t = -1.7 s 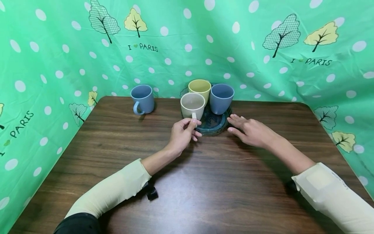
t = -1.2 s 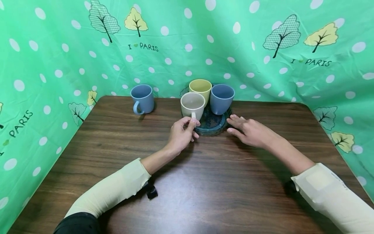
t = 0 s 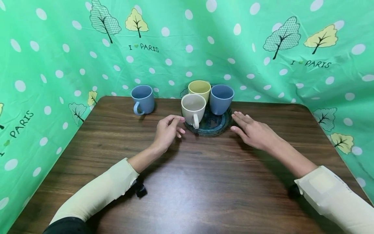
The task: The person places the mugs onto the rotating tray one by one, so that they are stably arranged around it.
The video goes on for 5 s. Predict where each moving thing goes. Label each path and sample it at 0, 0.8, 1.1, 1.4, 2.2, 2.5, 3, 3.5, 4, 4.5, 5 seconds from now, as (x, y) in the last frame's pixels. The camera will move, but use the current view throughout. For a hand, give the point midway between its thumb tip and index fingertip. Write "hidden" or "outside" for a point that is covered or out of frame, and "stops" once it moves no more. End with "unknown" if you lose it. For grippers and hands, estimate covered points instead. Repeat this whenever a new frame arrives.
left hand: (187, 118) (162, 116) (155, 116) (152, 116) (143, 114) (140, 114) (137, 112) (141, 109) (143, 106) stops

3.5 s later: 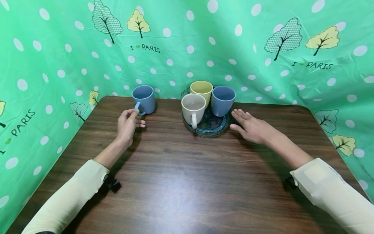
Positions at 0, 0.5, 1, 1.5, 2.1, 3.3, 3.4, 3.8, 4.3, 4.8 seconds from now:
left hand: (142, 109) (144, 106) (146, 106) (145, 106) (144, 107) (145, 107) (146, 107) (149, 108) (150, 108) (151, 110)

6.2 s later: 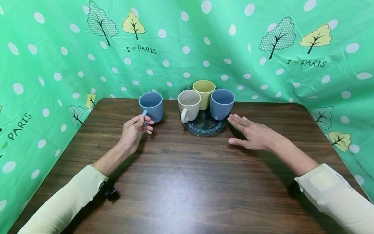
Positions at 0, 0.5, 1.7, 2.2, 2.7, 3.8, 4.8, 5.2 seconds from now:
light blue mug: (151, 107) (152, 109) (159, 112) (161, 113) (164, 115) (171, 118) (181, 115) (184, 113)
left hand: (151, 117) (152, 119) (156, 125) (158, 126) (160, 129) (165, 133) (175, 132) (177, 130)

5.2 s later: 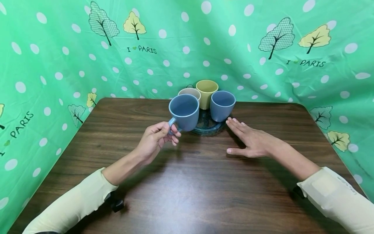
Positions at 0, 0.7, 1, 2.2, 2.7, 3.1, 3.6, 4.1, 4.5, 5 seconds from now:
light blue mug: (184, 112) (190, 111) (192, 111) (197, 110) (199, 111) (202, 111) (205, 113) stops
left hand: (178, 129) (183, 127) (186, 126) (191, 126) (195, 126) (198, 126) (200, 127) (201, 127) (201, 126) (199, 122)

